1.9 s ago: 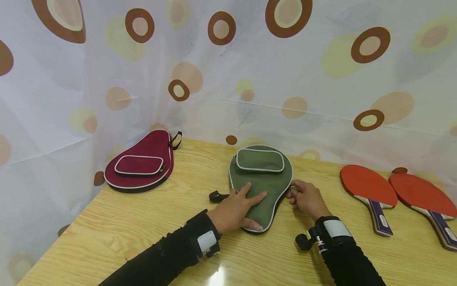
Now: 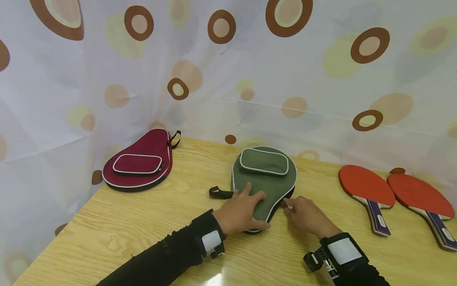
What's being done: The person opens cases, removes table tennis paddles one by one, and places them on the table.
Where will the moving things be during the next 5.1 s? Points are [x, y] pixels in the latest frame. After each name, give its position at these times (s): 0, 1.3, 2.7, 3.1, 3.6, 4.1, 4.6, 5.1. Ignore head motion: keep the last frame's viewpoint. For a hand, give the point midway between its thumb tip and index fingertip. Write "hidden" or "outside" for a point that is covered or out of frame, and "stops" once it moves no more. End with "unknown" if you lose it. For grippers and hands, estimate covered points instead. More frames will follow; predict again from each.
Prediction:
left hand: [271, 208] [261, 207] [255, 197] [261, 210] [257, 210] [245, 209] [233, 208] [243, 216]
right hand: [285, 204] [288, 177] [288, 181] [288, 180] [288, 181] [288, 181] [287, 178] [287, 176]

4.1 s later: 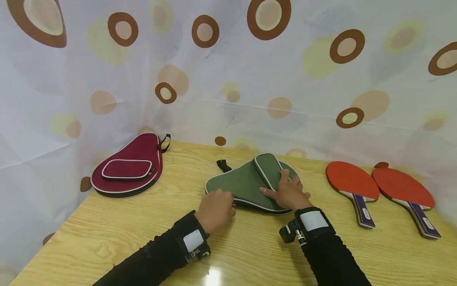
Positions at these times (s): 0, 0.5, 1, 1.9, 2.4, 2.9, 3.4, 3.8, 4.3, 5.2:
left hand: [234, 208] [223, 207] [232, 215] [243, 224] [240, 226] [238, 229] [231, 223] [234, 219] [239, 221] [264, 204]
right hand: [277, 179] [275, 177] [275, 174] [264, 174] [263, 173] [264, 173] [265, 176] [268, 177] [269, 178] [288, 176]

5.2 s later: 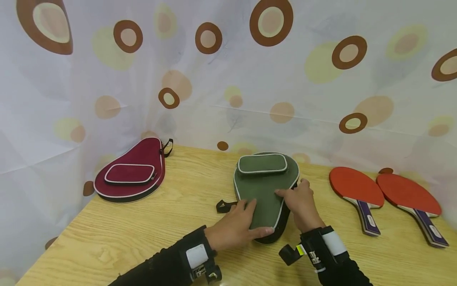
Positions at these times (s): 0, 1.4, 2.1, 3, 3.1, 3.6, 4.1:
green paddle case: [266, 191] [236, 189] stops
black-faced table tennis paddle: hidden [268, 181] [270, 182] [272, 180] [272, 179] [283, 171] [324, 179]
left hand: [266, 209] [217, 184] [239, 201] [246, 203] unknown
right hand: [291, 181] [266, 193] [269, 196] [273, 189] [273, 189] [287, 184] [327, 197]

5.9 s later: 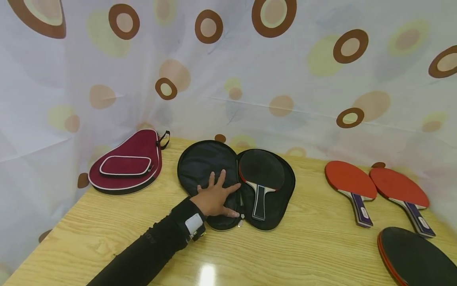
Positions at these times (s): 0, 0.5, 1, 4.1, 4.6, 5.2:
black-faced table tennis paddle: [261, 176] [261, 176] [261, 176] hidden hidden [366, 251]

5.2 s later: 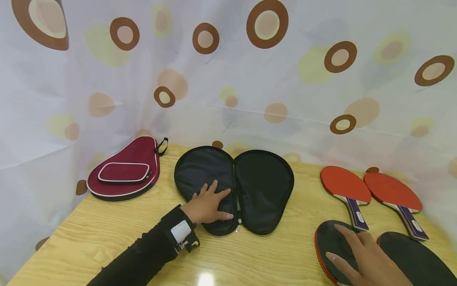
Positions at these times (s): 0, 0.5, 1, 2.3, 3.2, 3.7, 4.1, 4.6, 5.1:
green paddle case: [234, 190] [236, 190] [250, 187] [254, 194] [252, 195] [252, 195] [252, 195] [252, 195] [256, 195]
left hand: [235, 198] [201, 174] [228, 172] [251, 223] [217, 212] [217, 219] [218, 227] [221, 231] [216, 222]
right hand: [330, 237] [269, 208] [256, 218] [258, 219] [247, 210] [247, 208] [247, 209] [247, 208] [244, 206]

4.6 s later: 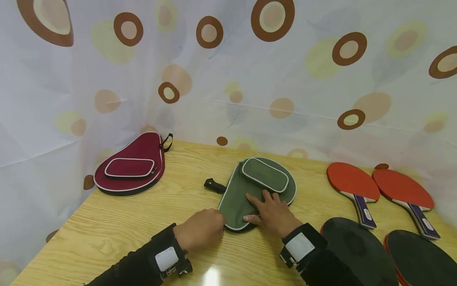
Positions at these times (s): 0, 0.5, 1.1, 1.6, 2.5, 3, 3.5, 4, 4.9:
left hand: [225, 227] [220, 218] [214, 202] [214, 199] [218, 184] [225, 184] [232, 207] [232, 206] [236, 195]
right hand: [251, 204] [249, 202] [244, 198] [248, 203] [251, 211] [247, 209] [254, 191] [274, 187] [267, 198]

